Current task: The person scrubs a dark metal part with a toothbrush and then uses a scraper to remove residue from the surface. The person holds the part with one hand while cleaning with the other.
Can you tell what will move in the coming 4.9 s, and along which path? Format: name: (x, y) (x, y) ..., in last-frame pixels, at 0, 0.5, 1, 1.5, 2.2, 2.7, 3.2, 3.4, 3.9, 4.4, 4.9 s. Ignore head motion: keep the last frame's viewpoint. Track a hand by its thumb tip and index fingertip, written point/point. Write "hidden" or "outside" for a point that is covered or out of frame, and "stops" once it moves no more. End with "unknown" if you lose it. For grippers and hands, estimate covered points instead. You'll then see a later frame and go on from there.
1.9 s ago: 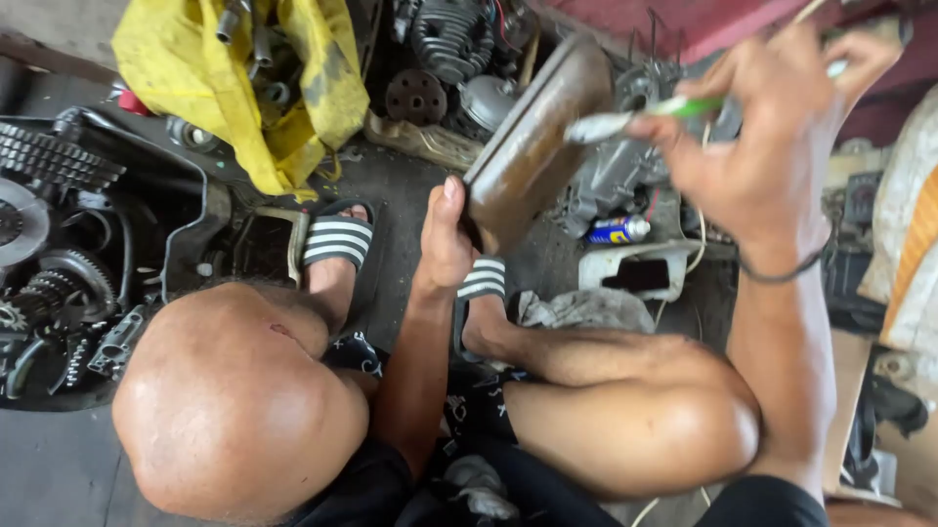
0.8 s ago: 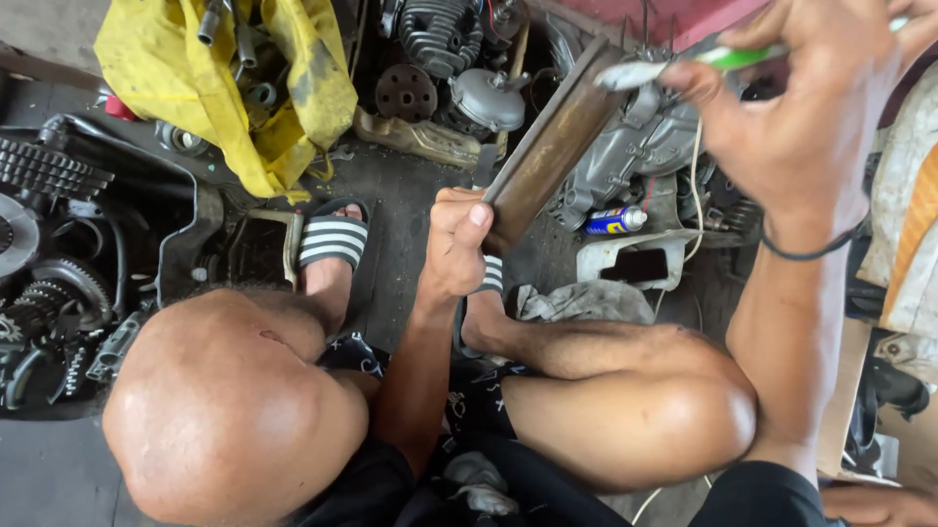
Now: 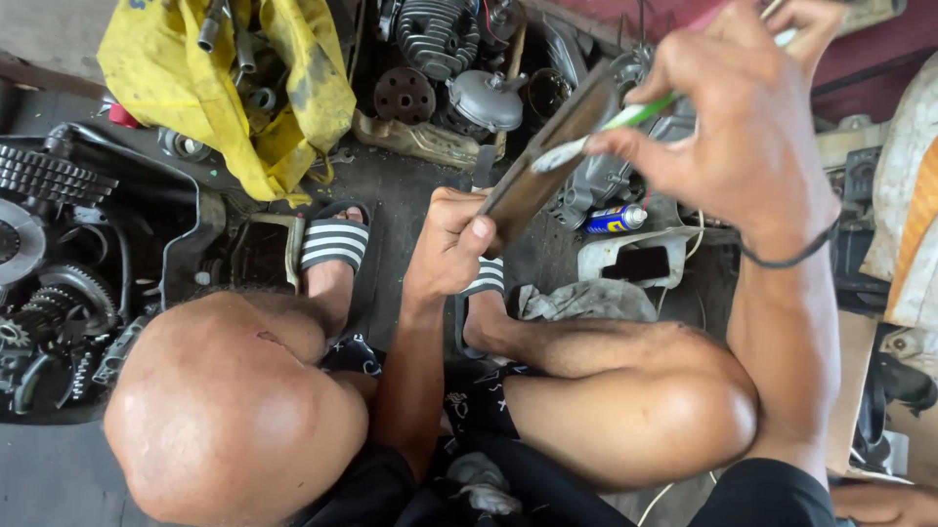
rusty metal cover: (544, 158) (552, 164) (553, 164) (548, 153) (538, 144) (542, 160) (537, 173) (542, 176) (539, 176) (523, 171) (512, 142)
green and white toothbrush: (657, 104) (688, 103) (703, 92) (665, 110) (652, 95) (700, 81) (725, 72) (674, 114) (703, 95) (683, 99) (626, 120)
left hand: (493, 221)/(485, 248) (496, 214)/(473, 250) (501, 217)/(472, 248) (510, 221)/(486, 246) (519, 229)/(490, 240) (479, 213)/(457, 244) (466, 219)/(458, 258) (473, 220)/(453, 253) (459, 212)/(441, 248) (439, 206)/(430, 246) (403, 182)/(417, 201)
right hand: (576, 151)/(648, 105) (618, 149)/(687, 104) (631, 119)/(696, 93) (581, 150)/(659, 111) (581, 128)/(651, 103) (632, 108)/(691, 85) (645, 85)/(714, 71) (595, 154)/(668, 119) (628, 116)/(693, 101) (632, 118)/(671, 102) (566, 160)/(628, 120)

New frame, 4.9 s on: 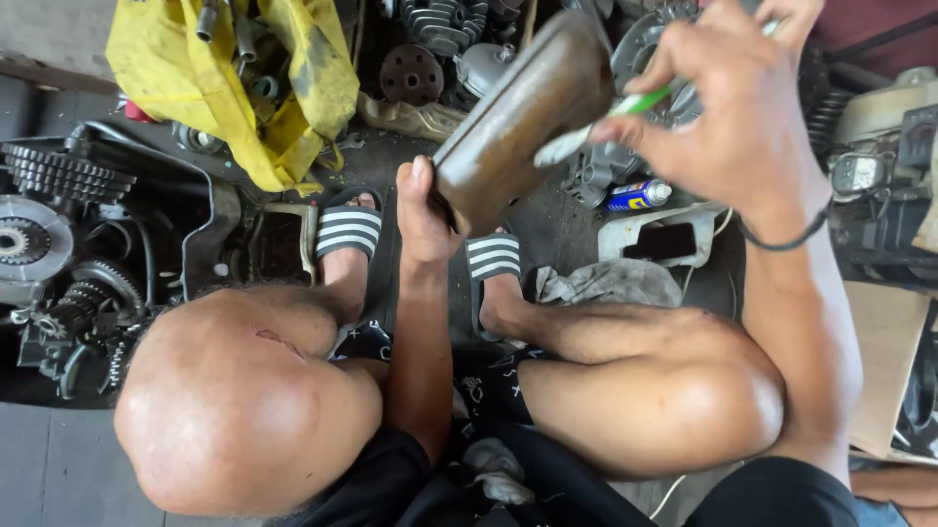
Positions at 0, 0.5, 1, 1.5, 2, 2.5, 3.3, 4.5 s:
rusty metal cover: (525, 124) (514, 121) (530, 120) (539, 108) (499, 95) (526, 91) (541, 103) (390, 74)
green and white toothbrush: (645, 100) (598, 113) (603, 126) (592, 145) (572, 150) (607, 128) (567, 166) (505, 163)
left hand: (413, 169)/(429, 188) (415, 163)/(451, 161) (436, 162)/(463, 202) (461, 150)/(487, 200) (464, 142)/(505, 143) (498, 147)/(512, 186) (509, 155)/(521, 191) (376, 140)/(406, 108)
right hand: (580, 144)/(646, 99) (532, 144)/(600, 106) (530, 157)/(604, 124) (526, 171)/(595, 142) (512, 153)/(588, 137) (527, 133)/(627, 119) (532, 180)/(562, 139) (522, 175)/(528, 164)

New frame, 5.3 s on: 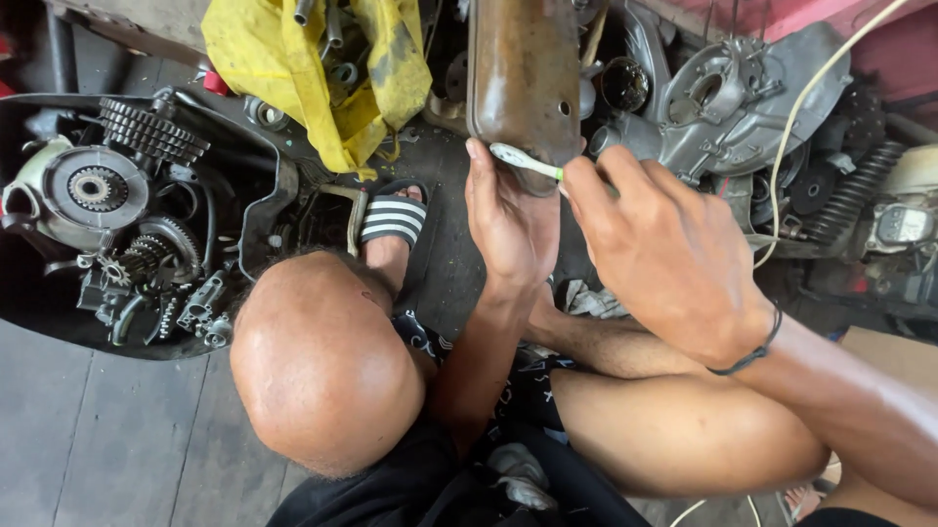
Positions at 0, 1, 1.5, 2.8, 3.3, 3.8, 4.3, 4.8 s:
rusty metal cover: (525, 81) (520, 86) (531, 85) (532, 78) (553, 86) (577, 85) (587, 88) (599, 95)
green and white toothbrush: (557, 173) (580, 183) (607, 181) (572, 205) (564, 191) (606, 160) (594, 197) (664, 160)
left hand: (472, 148)/(514, 109) (481, 153)/(517, 133) (496, 153)/(534, 139) (474, 147)/(510, 115) (467, 157)/(504, 134) (457, 159)/(497, 134) (477, 170)/(517, 140) (526, 184)/(530, 197)
right hand: (601, 193)/(596, 183) (625, 203)/(626, 200) (647, 182)/(658, 189) (602, 236)/(600, 214) (588, 204)/(598, 191) (622, 168)/(637, 168) (613, 210)/(619, 191) (667, 175)/(681, 173)

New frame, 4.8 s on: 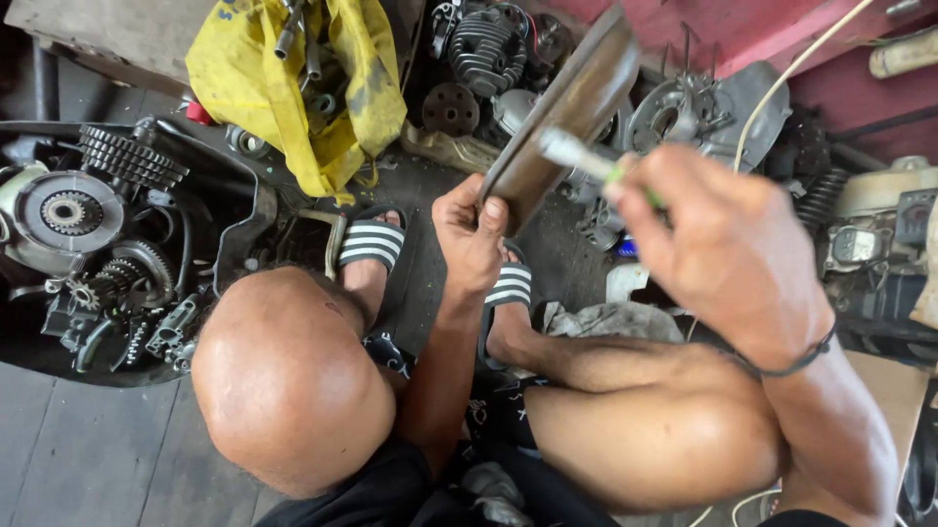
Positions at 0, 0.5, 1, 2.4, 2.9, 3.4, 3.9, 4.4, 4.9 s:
rusty metal cover: (560, 120) (567, 117) (557, 113) (536, 117) (510, 137) (471, 116) (559, 130) (601, 83) (538, 19)
green and white toothbrush: (619, 176) (607, 182) (642, 142) (623, 158) (668, 106) (634, 148) (670, 144) (657, 175) (598, 67)
yellow bag with tools: (298, 85) (298, 85) (298, 85) (298, 85) (298, 85) (298, 85) (298, 85) (298, 85) (354, 20)
left hand: (497, 203)/(504, 215) (471, 179)/(502, 206) (466, 168)/(515, 174) (450, 198)/(470, 220) (418, 228)/(442, 243) (329, 237)/(342, 186) (362, 173)/(416, 94) (413, 42)/(484, 42) (410, 95)/(376, 93)
right hand: (622, 189)/(635, 187) (623, 190)/(643, 191) (645, 147)/(664, 151) (623, 163)/(639, 153) (677, 119)/(670, 104) (614, 51)/(596, 75) (695, 25)/(710, 66) (717, 65)/(716, 97) (594, 55)/(586, 64)

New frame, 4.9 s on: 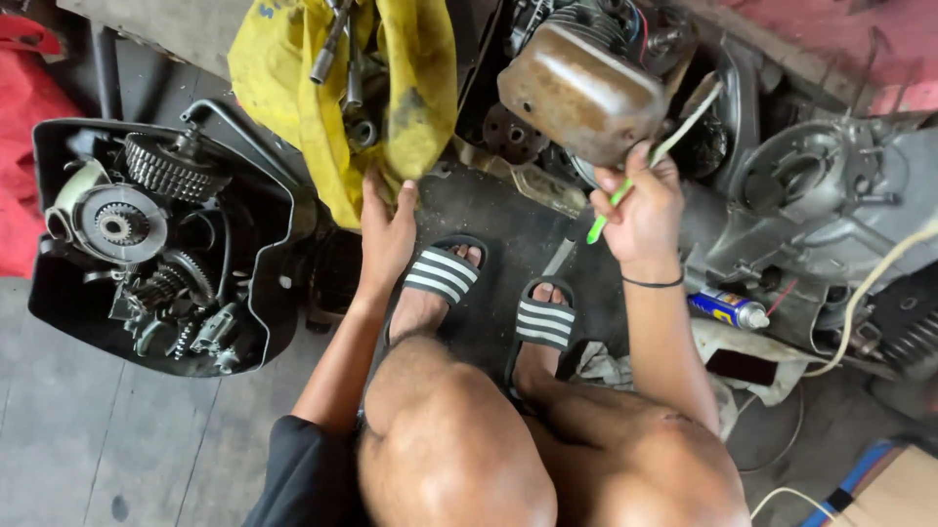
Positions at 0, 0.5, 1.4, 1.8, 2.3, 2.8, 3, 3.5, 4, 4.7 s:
rusty metal cover: (580, 92) (523, 82) (479, 115) (484, 129) (476, 161) (486, 156) (510, 163) (485, 133) (494, 149) (493, 131)
green and white toothbrush: (649, 161) (564, 152) (494, 193) (503, 214) (529, 216) (539, 208) (533, 200) (521, 187) (542, 205) (552, 194)
yellow bag with tools: (346, 95) (348, 110) (355, 149) (354, 156) (348, 153) (345, 152) (361, 150) (355, 147) (349, 141) (334, 145)
left hand: (410, 181)/(376, 164) (450, 168)/(468, 169) (457, 190)/(452, 159) (442, 176)/(459, 147) (435, 133)/(440, 108) (451, 153)/(443, 123) (486, 179)/(491, 143) (485, 191)/(472, 141) (453, 138)/(463, 104) (430, 138)/(416, 100)
right hand: (646, 146)/(634, 155) (548, 149)/(534, 129) (487, 183)/(476, 178) (506, 219)/(482, 199) (498, 220)/(501, 229) (514, 203)/(511, 220) (506, 195)/(509, 209) (492, 188)/(499, 197) (516, 198)/(515, 214) (538, 187)/(540, 177)

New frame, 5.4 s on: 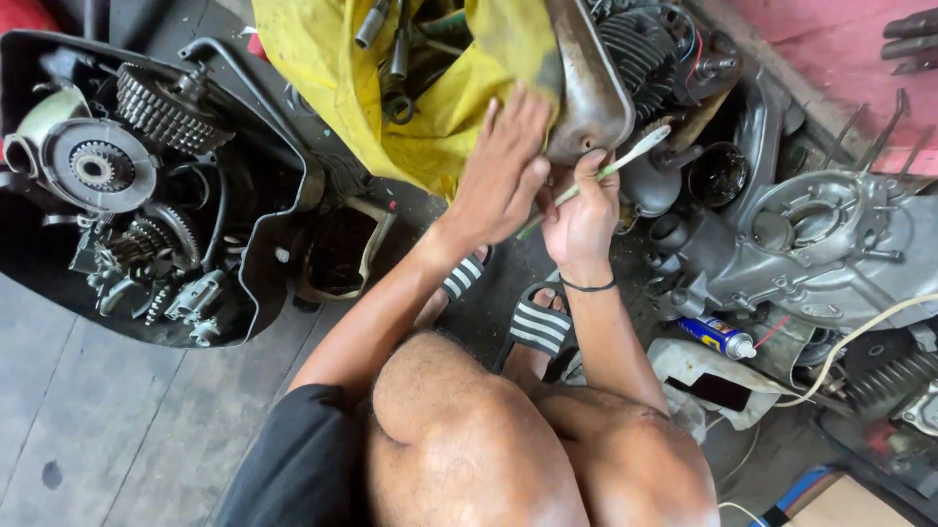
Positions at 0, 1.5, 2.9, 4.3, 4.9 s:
rusty metal cover: (591, 88) (606, 95) (612, 87) (608, 130) (676, 248)
green and white toothbrush: (595, 179) (607, 178) (616, 190) (678, 225) (817, 283)
yellow bag with tools: (403, 85) (429, 74) (413, 66) (399, 52) (481, 60)
left hand: (541, 160)/(547, 99) (560, 172)/(584, 111) (545, 160)/(548, 97) (477, 72)/(512, 60) (580, 326)/(605, 284)
right hand: (597, 153)/(586, 142) (599, 153)/(592, 139) (643, 155)/(612, 138) (661, 214)/(677, 206) (819, 281)/(771, 268)

